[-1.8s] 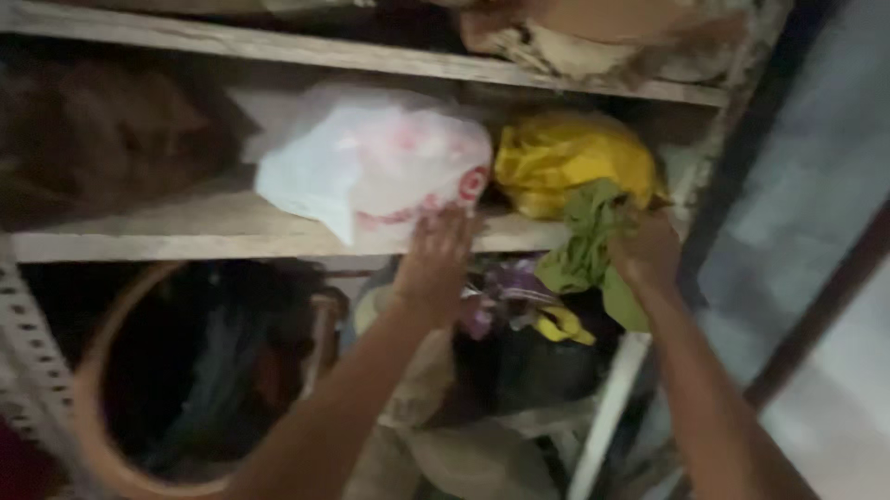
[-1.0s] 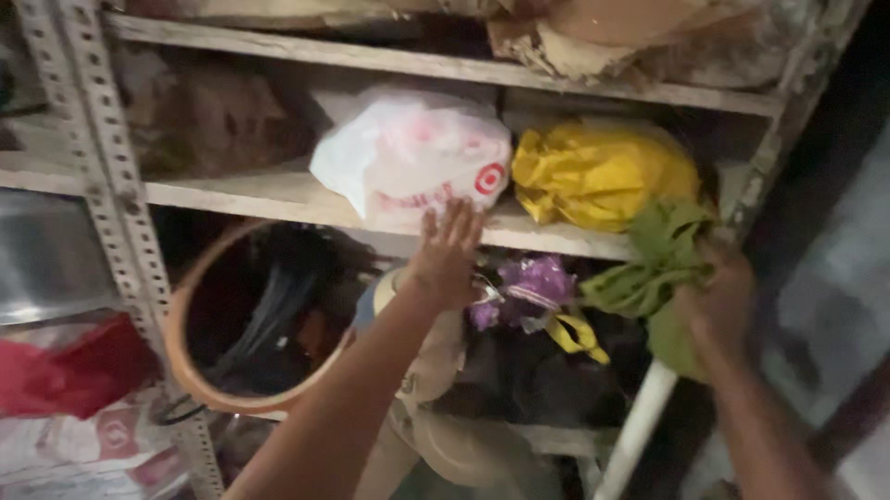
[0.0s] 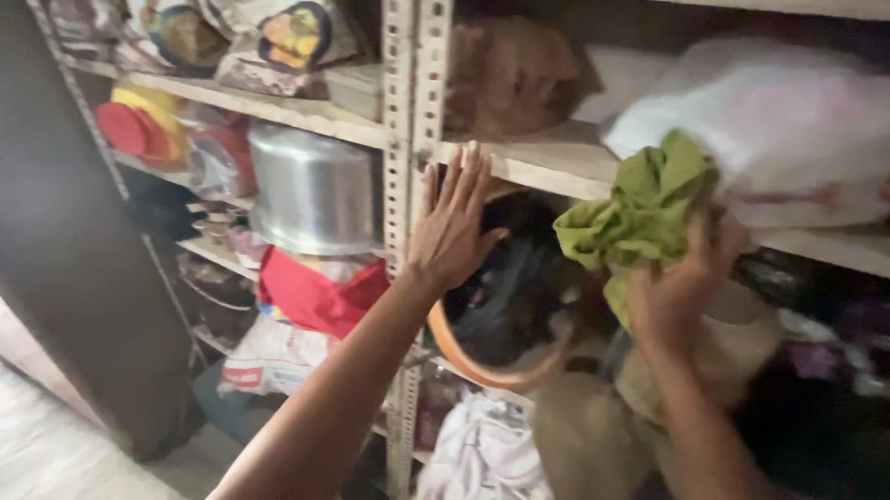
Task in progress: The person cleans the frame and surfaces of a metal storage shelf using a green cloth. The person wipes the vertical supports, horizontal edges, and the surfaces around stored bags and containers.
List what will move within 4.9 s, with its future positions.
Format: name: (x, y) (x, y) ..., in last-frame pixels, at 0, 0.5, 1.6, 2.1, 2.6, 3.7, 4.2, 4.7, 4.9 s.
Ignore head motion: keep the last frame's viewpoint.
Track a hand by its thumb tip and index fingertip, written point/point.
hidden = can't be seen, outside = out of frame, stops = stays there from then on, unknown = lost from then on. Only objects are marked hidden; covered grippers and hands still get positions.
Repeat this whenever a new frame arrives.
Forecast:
green cloth: (642, 215) (451, 156) (387, 142) (284, 116) (202, 92) (278, 127) (210, 102) (284, 112) (225, 90)
left hand: (506, 234)/(482, 156) (366, 183)/(329, 116) (282, 122)/(254, 62) (218, 116)/(210, 59) (208, 134)/(208, 79) (166, 130)/(152, 64) (182, 132)/(170, 73) stops
right hand: (630, 251)/(659, 207) (448, 185)/(465, 148) (383, 185)/(392, 144) (295, 142)/(302, 101) (210, 112)/(214, 94) (276, 125)/(287, 107) (222, 119)/(218, 98) (277, 118)/(287, 116) (231, 116)/(233, 103)

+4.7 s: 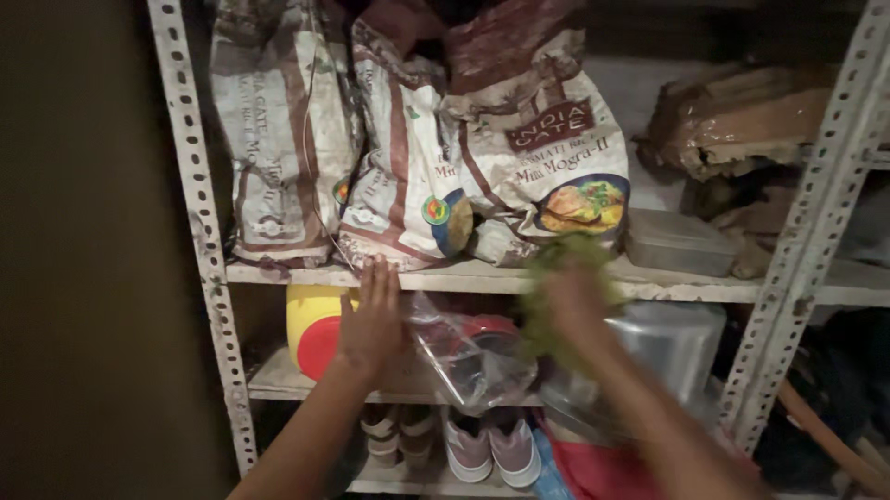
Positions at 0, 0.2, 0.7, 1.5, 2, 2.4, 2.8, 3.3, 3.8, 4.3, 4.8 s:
green cloth: (559, 289) (482, 280) (528, 274) (578, 305) (552, 301) (524, 302) (491, 298) (498, 315) (466, 349) (337, 327) (322, 325)
left hand: (404, 326)/(389, 268) (405, 333)/(392, 270) (474, 317)/(454, 265) (476, 368)/(449, 270) (475, 367)/(460, 287) (477, 367)/(466, 289) (469, 371)/(473, 304) (497, 340)/(487, 264) (384, 354)/(386, 318) (337, 396)/(338, 345) (336, 391)/(331, 367)
right hand: (554, 297)/(559, 292) (503, 308)/(496, 291) (547, 295)/(549, 289) (591, 302)/(597, 276) (566, 307)/(564, 281) (554, 318)/(556, 289) (538, 318)/(537, 293) (507, 322)/(506, 290) (474, 336)/(470, 307) (355, 366)/(345, 339) (354, 343)/(338, 313)

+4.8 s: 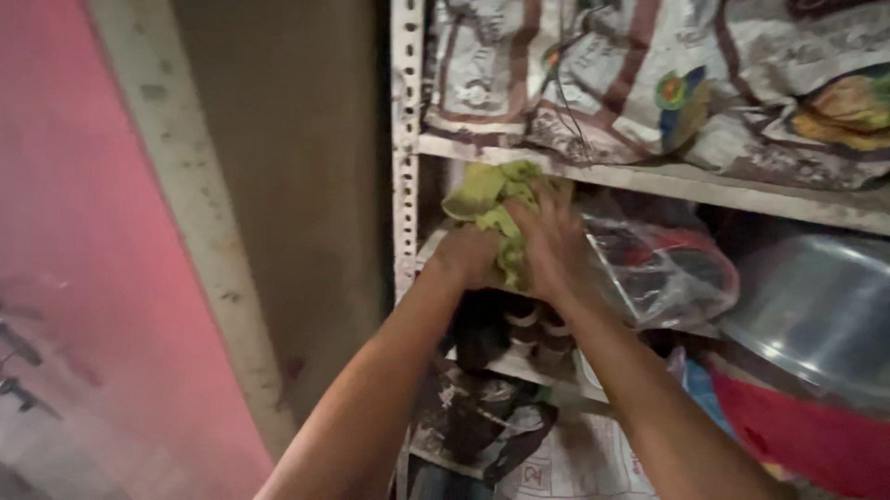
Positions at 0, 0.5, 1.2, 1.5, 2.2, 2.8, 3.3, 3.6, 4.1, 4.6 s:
green cloth: (501, 211) (523, 265) (573, 264) (634, 199) (748, 219) (707, 223) outside (840, 247) (865, 281) (875, 277)
left hand: (497, 279)/(491, 256) (501, 236)/(531, 185) (511, 273)/(545, 208) (538, 251)/(559, 159) (577, 224)/(611, 157) (652, 244)/(665, 173) (691, 253)/(685, 164) (769, 284)/(787, 179) (761, 303)/(789, 187) (764, 310)/(785, 186)
right hand: (531, 235)/(519, 200) (544, 262)/(533, 236) (597, 263)/(594, 218) (686, 212)/(677, 169) (771, 226)/(777, 190) (759, 206)/(743, 191) outside (872, 261)/(866, 220) outside outside

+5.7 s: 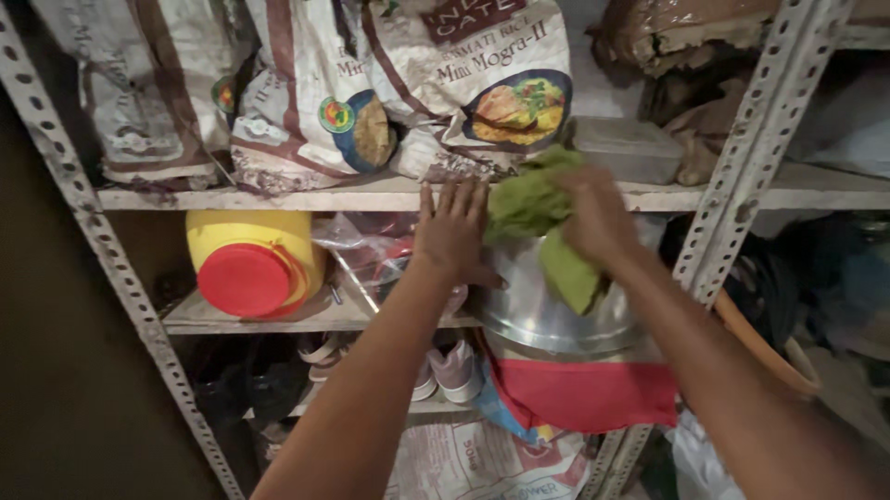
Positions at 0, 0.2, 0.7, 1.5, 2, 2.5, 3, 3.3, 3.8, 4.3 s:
green cloth: (542, 219) (625, 206) (606, 216) (544, 219) (590, 192) (563, 186) (414, 217) (423, 71) outside outside
left hand: (499, 292)/(479, 178) (498, 288)/(481, 175) (494, 289)/(476, 178) (500, 293)/(479, 180) (504, 291)/(480, 178) (420, 261)/(398, 173) (384, 245)/(392, 176) (438, 48)/outside outside outside
right hand: (576, 225)/(557, 182) (638, 211)/(634, 184) (634, 200)/(624, 170) (567, 213)/(557, 184) (593, 206)/(592, 180) (584, 156)/(579, 146) (425, 173)/(411, 148) (413, 11)/outside outside outside

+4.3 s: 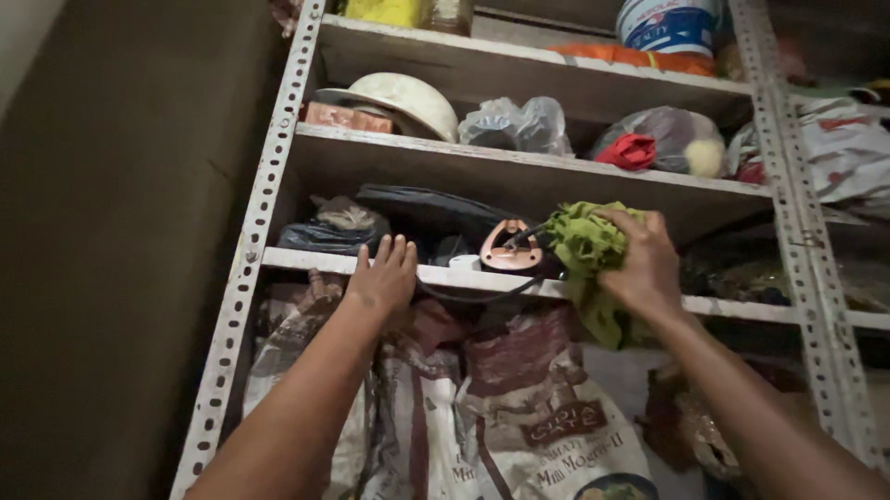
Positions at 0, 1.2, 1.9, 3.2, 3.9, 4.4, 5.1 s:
green cloth: (591, 261) (686, 262) (478, 492) outside outside outside outside
left hand: (408, 282)/(413, 235) (428, 344)/(413, 246) outside/(415, 478) outside outside outside outside
right hand: (603, 272)/(595, 212) (717, 277)/(711, 214) outside/(486, 431) outside outside outside outside

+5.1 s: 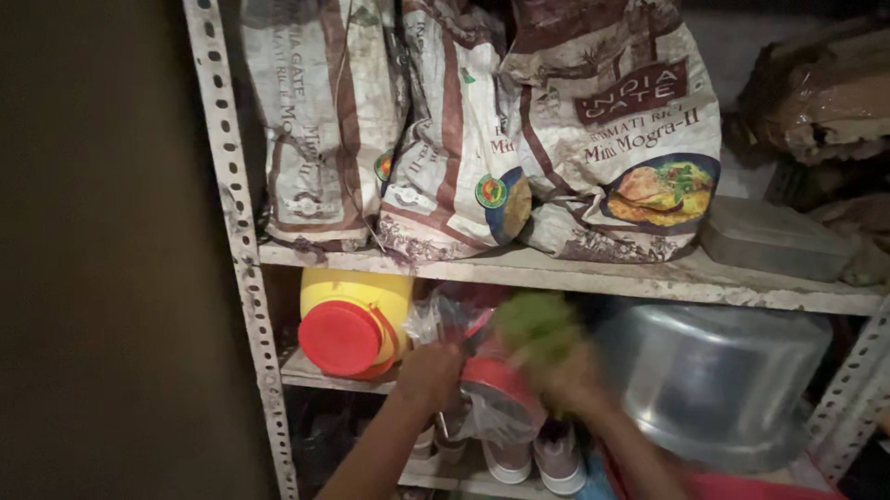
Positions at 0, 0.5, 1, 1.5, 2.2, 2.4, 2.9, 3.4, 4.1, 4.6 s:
green cloth: (538, 333) (506, 338) (529, 329) (536, 337) (524, 316) (567, 364) (532, 334) (539, 334) (535, 352) (520, 341)
red-rimmed container wrapped in clear plastic: (487, 382) (479, 388) (512, 381) (508, 383) (485, 411) (478, 421) (487, 415) (531, 441) (496, 421) (492, 388)
left hand: (455, 393)/(451, 374) (458, 401)/(456, 371) (484, 399)/(475, 363) (471, 394)/(471, 379) (518, 395)/(507, 299) (524, 391)/(504, 300) (520, 415)/(508, 327) (515, 424)/(499, 333) (502, 379)/(498, 346) (499, 378)/(505, 333)
right hand: (526, 372)/(532, 338) (494, 408)/(509, 349) (543, 330)/(543, 315) (535, 318)/(549, 309) (525, 323)/(525, 307) (563, 342)/(558, 316) (523, 356)/(524, 324) (542, 340)/(543, 308) (535, 360)/(539, 330) (526, 370)/(534, 338)

